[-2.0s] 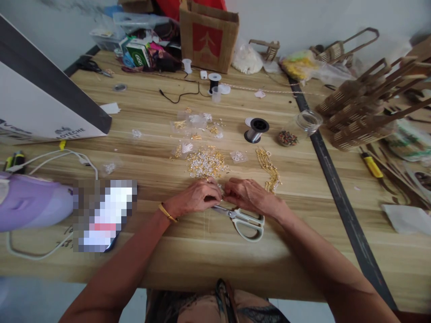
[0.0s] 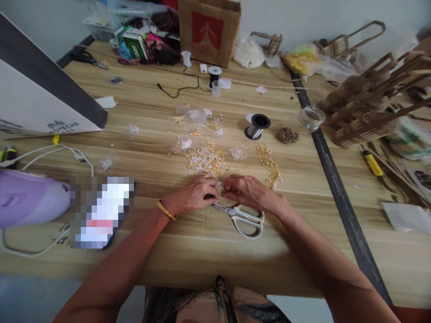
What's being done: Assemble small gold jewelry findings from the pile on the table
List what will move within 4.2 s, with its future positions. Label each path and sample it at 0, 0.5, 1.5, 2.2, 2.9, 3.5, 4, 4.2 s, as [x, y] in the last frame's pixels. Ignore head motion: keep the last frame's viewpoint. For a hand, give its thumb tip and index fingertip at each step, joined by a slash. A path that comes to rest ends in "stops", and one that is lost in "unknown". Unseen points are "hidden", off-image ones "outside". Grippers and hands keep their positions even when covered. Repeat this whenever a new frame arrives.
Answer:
right hand: [225, 195]/[229, 194] [226, 195]/[229, 194] [228, 195]/[229, 193] [233, 189]/[233, 194] [233, 190]/[233, 194] [229, 194]/[233, 195] [232, 197]/[233, 195] [231, 193]/[234, 194]

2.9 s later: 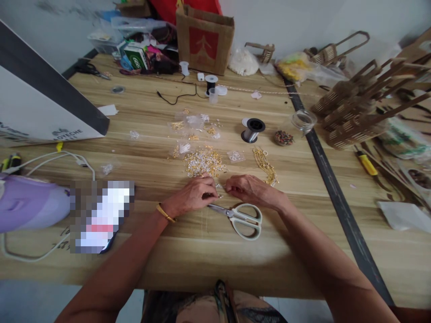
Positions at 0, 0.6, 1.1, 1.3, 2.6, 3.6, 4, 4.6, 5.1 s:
left hand: [219, 198]/[217, 201] [221, 204]/[219, 207] [220, 202]/[219, 205] [220, 202]/[219, 205] [215, 191]/[215, 195] [213, 189]/[211, 194] stops
right hand: [231, 191]/[230, 196] [226, 196]/[230, 197] [229, 199]/[230, 197] [228, 195]/[232, 195] [218, 197]/[216, 190] [215, 194]/[215, 194] [216, 192]/[216, 194] stops

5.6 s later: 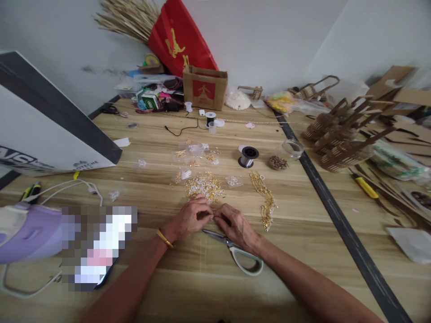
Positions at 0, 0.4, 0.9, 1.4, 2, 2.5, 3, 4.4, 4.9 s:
left hand: [213, 214]/[211, 219] [214, 214]/[213, 218] [212, 220]/[213, 224] [212, 222]/[211, 226] [209, 224]/[209, 229] [211, 222]/[211, 228] [217, 223]/[219, 222] [217, 220]/[216, 224] [218, 220]/[217, 224]
right hand: [217, 218]/[215, 221] [218, 216]/[217, 219] [220, 212]/[221, 214] stops

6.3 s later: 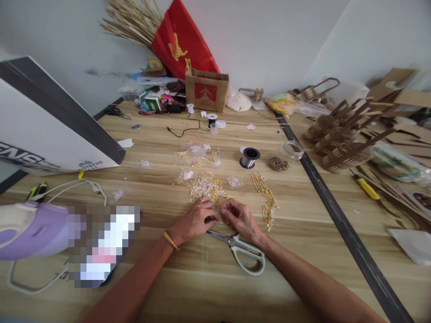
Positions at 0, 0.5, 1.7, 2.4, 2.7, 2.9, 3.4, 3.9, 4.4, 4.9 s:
left hand: [219, 221]/[218, 224] [217, 211]/[216, 216] [217, 212]/[216, 217] [208, 200]/[209, 200] [209, 199]/[208, 202] [208, 198]/[209, 202] [203, 198]/[204, 201] [207, 201]/[207, 203] stops

